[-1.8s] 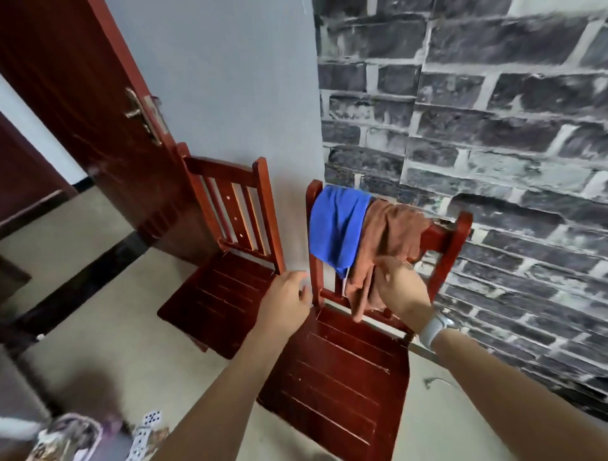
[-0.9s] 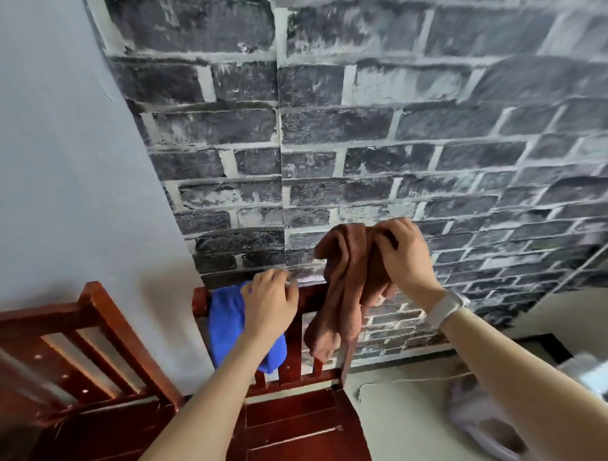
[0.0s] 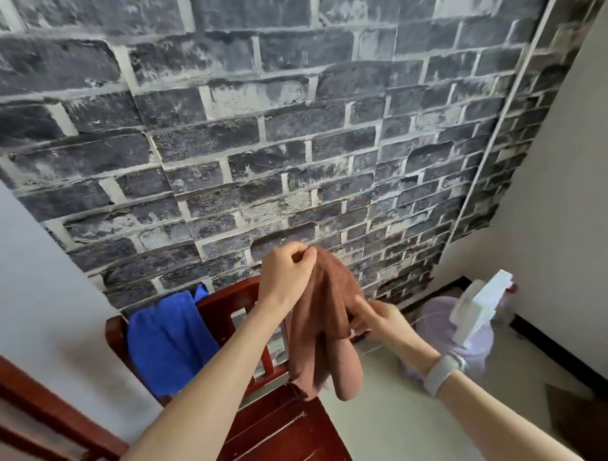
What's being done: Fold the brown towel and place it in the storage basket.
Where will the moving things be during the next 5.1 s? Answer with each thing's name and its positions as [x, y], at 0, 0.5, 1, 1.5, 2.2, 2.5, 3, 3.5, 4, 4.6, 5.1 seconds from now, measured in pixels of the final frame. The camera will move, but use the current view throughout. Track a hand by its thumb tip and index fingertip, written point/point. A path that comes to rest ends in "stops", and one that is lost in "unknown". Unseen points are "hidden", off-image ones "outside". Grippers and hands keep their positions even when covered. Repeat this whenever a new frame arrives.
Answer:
brown towel: [323, 318] [310, 337] [326, 349] [300, 326] [342, 338] [307, 371] [297, 336] [300, 332] [300, 357] [296, 380] [290, 393]
left hand: [313, 245]/[317, 254] [288, 285]/[286, 258] [317, 267]/[312, 268] [246, 280]/[240, 274] [317, 326]/[301, 297] [306, 301]/[308, 291] [283, 328]/[279, 319] [249, 338]/[241, 340] [227, 357]/[224, 351] [211, 375]/[212, 358] [195, 387]/[198, 374]
right hand: [351, 294]/[348, 318] [328, 280]/[316, 271] [341, 342]/[338, 331] [336, 296]/[324, 290] [330, 290]/[324, 286] [333, 294]/[341, 317] [314, 265]/[309, 265] [306, 238]/[300, 234] [355, 259]/[353, 257] [368, 316]/[359, 314] [367, 333]/[365, 335]

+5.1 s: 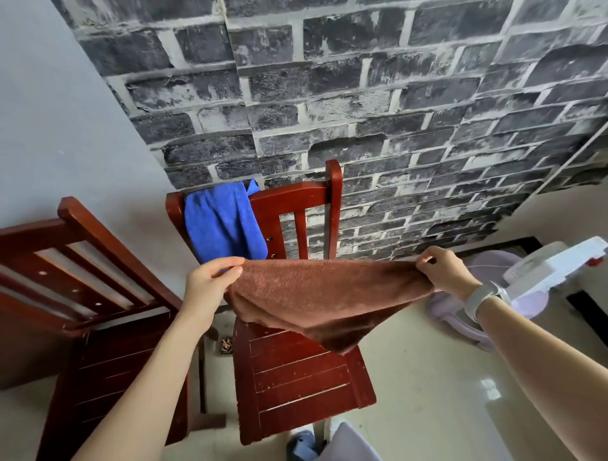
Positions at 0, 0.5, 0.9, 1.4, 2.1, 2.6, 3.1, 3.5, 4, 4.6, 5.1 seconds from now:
brown towel: [328, 297] [305, 307] [298, 309] [282, 293] [302, 364] [299, 359] [298, 358] [290, 375] [292, 376] [293, 379] [310, 385]
left hand: [242, 269]/[245, 259] [222, 298]/[222, 282] [210, 296]/[211, 296] [200, 323]/[196, 317] [251, 440]/[250, 436] [261, 333]/[257, 320] [255, 321]/[258, 320] [236, 371]/[239, 372] [244, 353]/[244, 355] [236, 363]/[240, 361] [236, 380]/[238, 375]
right hand: [418, 262]/[416, 263] [391, 286]/[382, 275] [376, 270]/[369, 268] [364, 278]/[360, 273] [367, 417]/[360, 415] [341, 325]/[331, 310] [335, 314]/[334, 312] [336, 350]/[334, 351] [326, 329]/[325, 328] [336, 330]/[337, 329] [383, 335]/[378, 333]

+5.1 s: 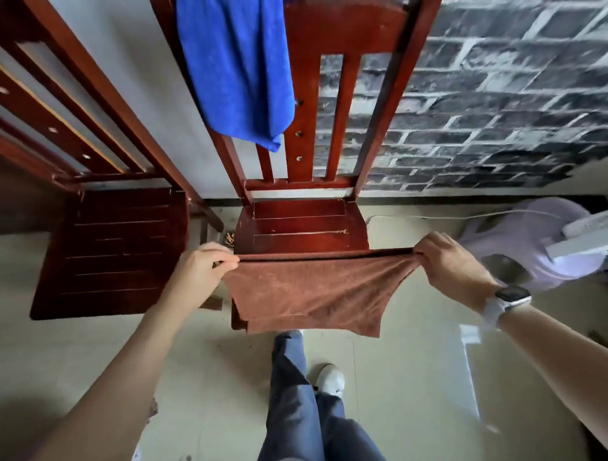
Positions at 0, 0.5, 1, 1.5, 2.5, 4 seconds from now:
brown towel: [318, 288] [362, 192] [368, 217] [334, 190] [311, 267] [306, 245]
left hand: [232, 264]/[235, 260] [203, 160]/[222, 159] [167, 104]/[179, 104] [154, 143]/[178, 134] [230, 328]/[240, 319] [226, 295]/[231, 290]
right hand: [423, 253]/[416, 250] [573, 148]/[548, 142] outside [536, 119]/[525, 116] [392, 316]/[388, 316] [389, 276]/[385, 276]

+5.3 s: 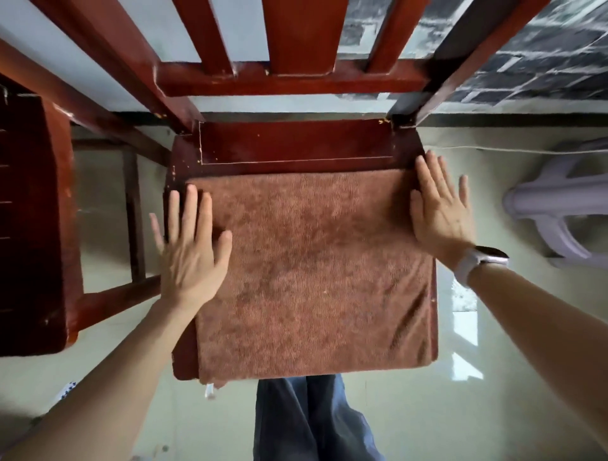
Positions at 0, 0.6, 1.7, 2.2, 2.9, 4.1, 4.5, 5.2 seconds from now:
brown towel: [313, 274] [314, 275] [309, 252] [315, 253] [315, 261] [315, 274] [317, 281] [315, 281]
left hand: [226, 228]/[207, 192] [207, 186]/[205, 176] [257, 225]/[245, 196] [212, 155]/[218, 110] [182, 136]/[167, 129] [199, 352]/[198, 347] [202, 357]/[201, 351] [278, 264]/[268, 226]
right hand: [415, 190]/[418, 156] [422, 176]/[419, 164] [460, 212]/[475, 185] [407, 146]/[391, 107] [458, 140]/[449, 131] [445, 340]/[440, 331] [447, 358]/[436, 343] [340, 256]/[335, 221]

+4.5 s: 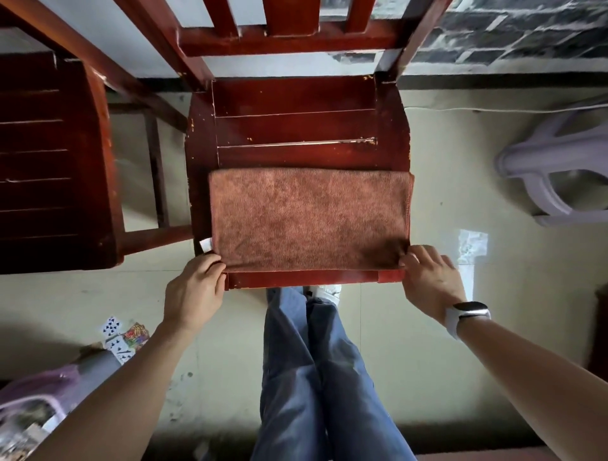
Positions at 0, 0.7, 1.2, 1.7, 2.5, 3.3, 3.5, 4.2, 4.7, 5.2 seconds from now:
brown towel: [311, 220] [308, 217] [308, 217] [307, 218] [262, 216] [254, 224] [253, 225] [264, 216] [258, 219] [283, 186]
left hand: [220, 272]/[219, 270] [278, 203]/[270, 172] [284, 218]/[270, 182] [299, 251]/[285, 219] [249, 232]/[227, 222] [219, 256]/[218, 253] [214, 257]/[217, 254] [211, 239]/[205, 243] [244, 198]/[231, 164] [235, 193]/[211, 173]
right hand: [413, 277]/[406, 267] [329, 196]/[325, 167] [410, 203]/[417, 193] [399, 212]/[402, 218] [275, 170]/[266, 158] [219, 170]/[222, 166] [218, 170]/[218, 160] [235, 215]/[221, 191] [281, 240]/[304, 237] [339, 164]/[354, 158]

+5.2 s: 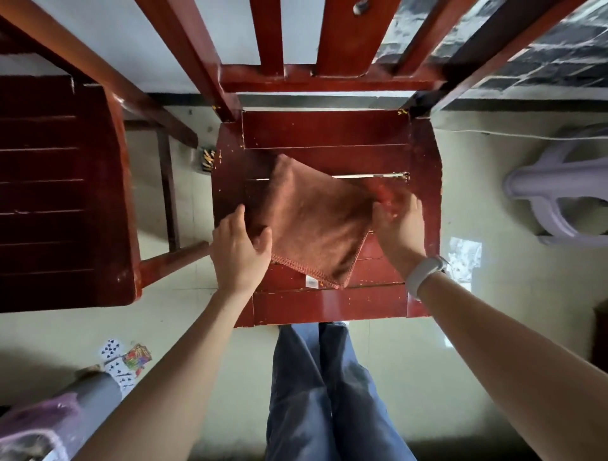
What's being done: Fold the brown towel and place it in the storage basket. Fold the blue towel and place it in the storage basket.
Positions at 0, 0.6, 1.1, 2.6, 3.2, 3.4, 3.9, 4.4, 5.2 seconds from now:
brown towel: [315, 221] [314, 223] [386, 255] outside outside outside outside stops
left hand: [266, 227]/[240, 205] [278, 187]/[277, 193] [332, 208]/[328, 208] outside outside outside outside outside outside
right hand: [377, 202]/[389, 194] [352, 233]/[353, 240] [456, 262]/[457, 259] outside outside outside outside outside outside

